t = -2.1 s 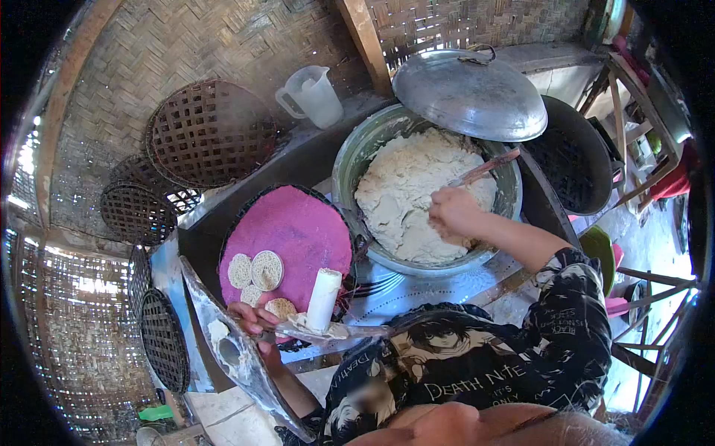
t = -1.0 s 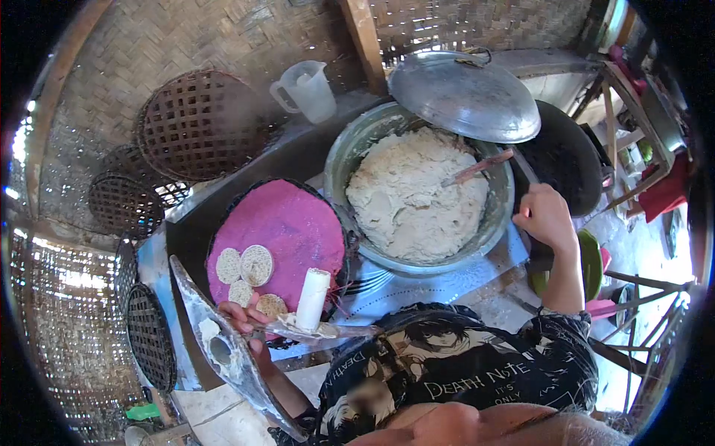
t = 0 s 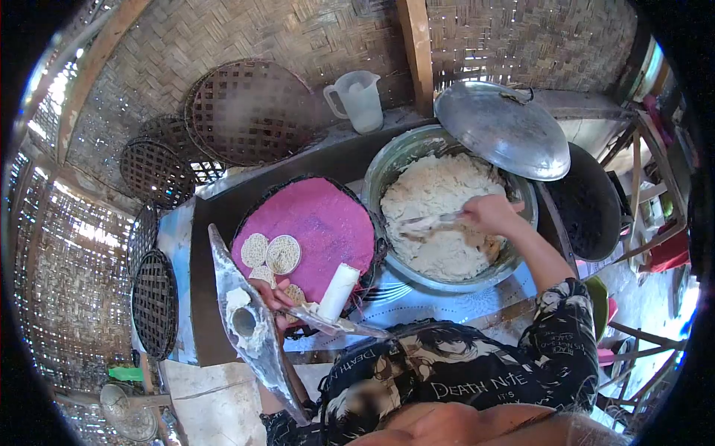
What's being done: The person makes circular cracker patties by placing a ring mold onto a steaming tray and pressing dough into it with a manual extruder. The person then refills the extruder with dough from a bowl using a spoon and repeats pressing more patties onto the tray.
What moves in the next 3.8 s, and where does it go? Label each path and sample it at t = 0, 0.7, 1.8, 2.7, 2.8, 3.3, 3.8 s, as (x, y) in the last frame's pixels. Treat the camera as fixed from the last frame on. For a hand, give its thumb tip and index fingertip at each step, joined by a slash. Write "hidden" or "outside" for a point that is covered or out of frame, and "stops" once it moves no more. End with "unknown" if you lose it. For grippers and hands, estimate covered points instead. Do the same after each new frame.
metal extruder barrel with wing handles: (245, 322) (246, 326) (237, 344) (239, 345) (236, 342) (280, 291) (340, 259)
white plunger with wooden handle: (331, 312) (331, 314) (316, 328) (315, 330) (313, 327) (344, 301) (376, 293)
wooden-handled dough spoon: (460, 217) (479, 239) (508, 227) (508, 227) (508, 227) (486, 247) (506, 257)
left hand: (288, 322)/(271, 300) (290, 324)/(273, 304) (279, 329)/(260, 325) (282, 335)/(263, 323) (282, 330)/(260, 318) (313, 294)/(297, 273) (357, 275)/(349, 252)
right hand: (470, 218)/(472, 214) (482, 246)/(482, 239) (355, 172)/(358, 170) (377, 208)/(374, 201) (414, 209)/(415, 201) (489, 244)/(491, 230) (513, 242)/(505, 226)

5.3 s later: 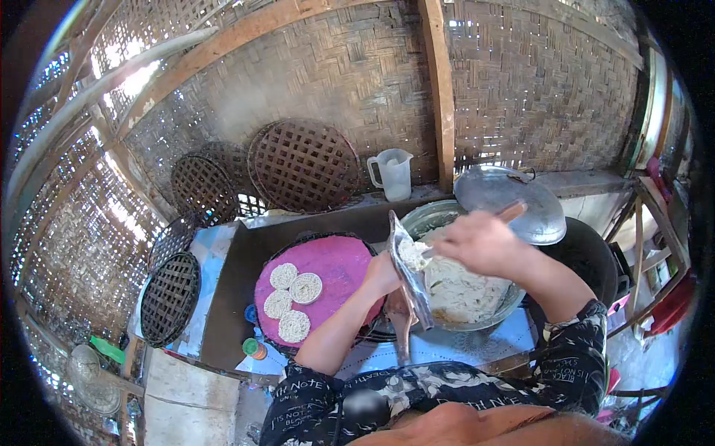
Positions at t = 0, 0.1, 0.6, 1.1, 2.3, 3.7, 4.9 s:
metal extruder barrel with wing handles: (409, 263) (397, 258) (400, 257) (394, 258) (393, 254) (288, 311) (262, 266)
white plunger with wooden handle: (399, 312) (397, 310) (401, 311) (394, 312) (411, 301) (311, 286) (273, 240)
wooden-handled dough spoon: (467, 233) (470, 226) (470, 223) (477, 215) (450, 267) (477, 292) (477, 292)
left hand: (419, 266)/(412, 252) (408, 260)/(403, 245) (409, 264)/(404, 249) (408, 265)/(401, 252) (392, 243)/(394, 237) (310, 326)/(308, 297) (203, 219)/(227, 199)
right hand: (457, 252)/(454, 246) (481, 234)/(481, 224) (475, 229)/(480, 222) (492, 222)/(494, 212) (457, 268)/(461, 260) (316, 315)/(311, 255) (305, 240)/(308, 268)

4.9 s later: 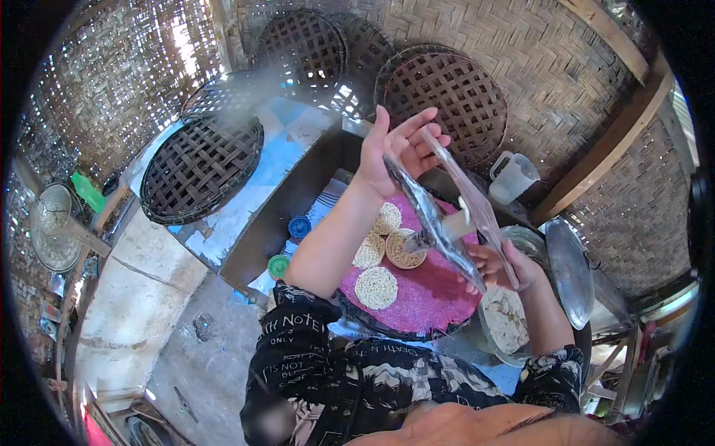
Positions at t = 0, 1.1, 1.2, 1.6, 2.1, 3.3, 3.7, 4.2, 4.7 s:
metal extruder barrel with wing handles: (431, 226) (442, 228) (443, 209) (340, 259) (273, 281) (404, 250) (439, 274) (430, 276) (435, 283)
white plunger with wooden handle: (471, 210) (471, 213) (475, 200) (309, 243) (243, 278) (446, 246) (472, 264) (448, 264) (454, 274)
white ring mold: (406, 249) (406, 249) (406, 249) (406, 248) (409, 244) (420, 292) stops
left hand: (378, 107)/(432, 110) (379, 140)/(426, 147) (431, 222)/(442, 186) (336, 241)/(332, 229) (279, 263)/(273, 249) (413, 270)/(414, 218) (392, 166)/(437, 173) (370, 171)/(402, 179) (386, 190)/(413, 200)
right hand: (510, 239)/(459, 250) (510, 252)/(478, 247) (507, 250)/(474, 227) (428, 242)/(432, 240) (430, 241)/(436, 242) (475, 291)/(425, 303) (501, 279)/(465, 310) (475, 275)/(457, 308) (485, 289)/(476, 314)

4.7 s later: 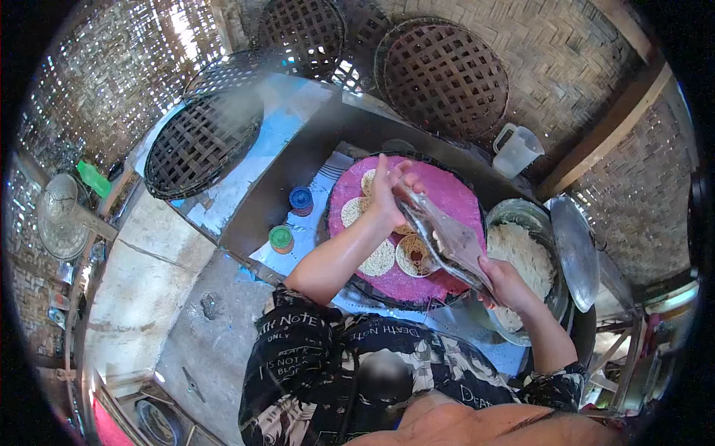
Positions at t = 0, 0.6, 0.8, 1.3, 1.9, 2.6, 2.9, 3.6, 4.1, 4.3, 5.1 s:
metal extruder barrel with wing handles: (431, 248) (430, 249) (445, 224) (345, 252) (303, 260) (314, 259) (316, 260) (423, 262) (414, 279) (404, 276) (417, 255)
white plunger with wooden handle: (451, 239) (450, 247) (467, 224) (308, 235) (272, 246) (284, 245) (287, 246) (448, 257) (436, 274) (423, 271) (442, 263)
white ring mold: (417, 255) (417, 255) (417, 255) (420, 256) (464, 251) (402, 284) stops
left hand: (381, 154)/(408, 164) (379, 156)/(415, 165) (430, 206)/(445, 181) (333, 236)/(324, 210) (307, 235)/(300, 215) (318, 236)/(312, 220) (319, 241)/(312, 225) (415, 192)/(436, 197) (352, 183)/(391, 182) (343, 175)/(382, 179) (404, 224)/(410, 239)
right hand: (483, 256)/(474, 282) (480, 271)/(474, 287) (496, 255)/(481, 252) (443, 251)/(449, 253) (483, 250)/(487, 253) (487, 248)/(481, 245) (472, 277)/(467, 275) (479, 283)/(449, 310) (464, 291)/(454, 317) (449, 291)/(440, 315) (461, 297)/(450, 303)

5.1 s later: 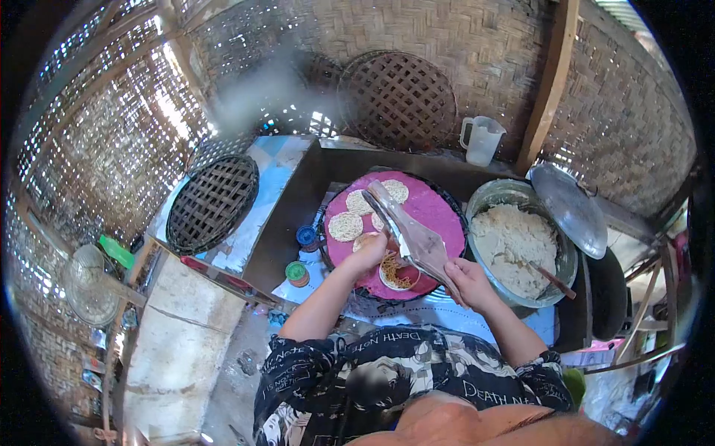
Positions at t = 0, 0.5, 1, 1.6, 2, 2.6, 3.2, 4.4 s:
metal extruder barrel with wing handles: (402, 245) (439, 231) (536, 235) (501, 206) (467, 194) (439, 211) (456, 221) (493, 230)
white plunger with wooden handle: (422, 243) (462, 233) (516, 226) (571, 218) (521, 222) (488, 235) (476, 260) (470, 273)
wooden-handled dough spoon: (543, 273) (543, 273) (543, 273) (545, 279) (547, 282) (527, 270) (561, 258) (581, 229)
left hand: (385, 225)/(398, 239) (438, 254)/(435, 228) (505, 263)/(504, 256) (521, 224)/(530, 197) (494, 219)/(490, 196) (466, 232)/(460, 211) (468, 221)/(471, 215) (503, 242)/(506, 228)
right hand: (447, 266)/(442, 277) (485, 263)/(470, 276) (536, 251)/(552, 232) (606, 239)/(611, 245) (538, 279)/(541, 275) (518, 271)/(519, 266) (564, 269)/(560, 262) (581, 237)/(588, 234)

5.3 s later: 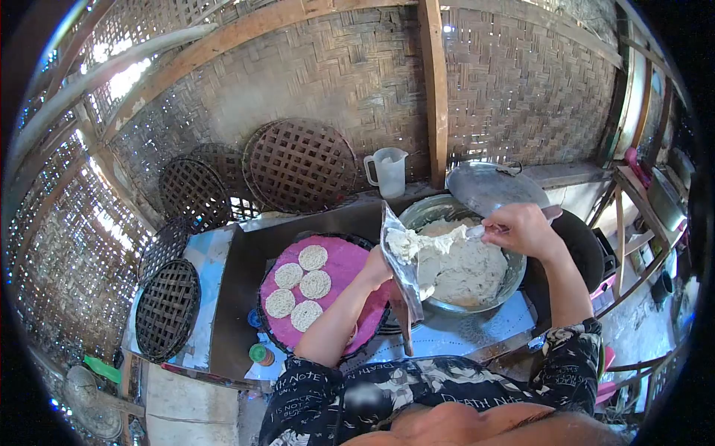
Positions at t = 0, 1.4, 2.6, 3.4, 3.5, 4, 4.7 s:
metal extruder barrel with wing handles: (399, 256) (414, 261) (422, 239) (402, 241) (406, 238) (358, 226) (332, 223)
white plunger with wooden handle: (401, 308) (405, 308) (421, 292) (414, 291) (418, 292) (403, 282) (401, 250)
wooden-handled dough spoon: (483, 231) (477, 234) (463, 236) (475, 243) (472, 234) (447, 260) (479, 286)
left hand: (412, 254)/(412, 240) (427, 263)/(425, 252) (427, 236)/(426, 222) (411, 236)/(416, 227) (413, 233)/(420, 225) (372, 237)/(379, 233) (354, 224)/(355, 213)
right hand: (488, 239)/(494, 227) (457, 257)/(454, 253) (461, 241)/(467, 237) (477, 251)/(481, 246) (476, 241)/(481, 236) (441, 263)/(444, 256) (481, 289)/(482, 283)

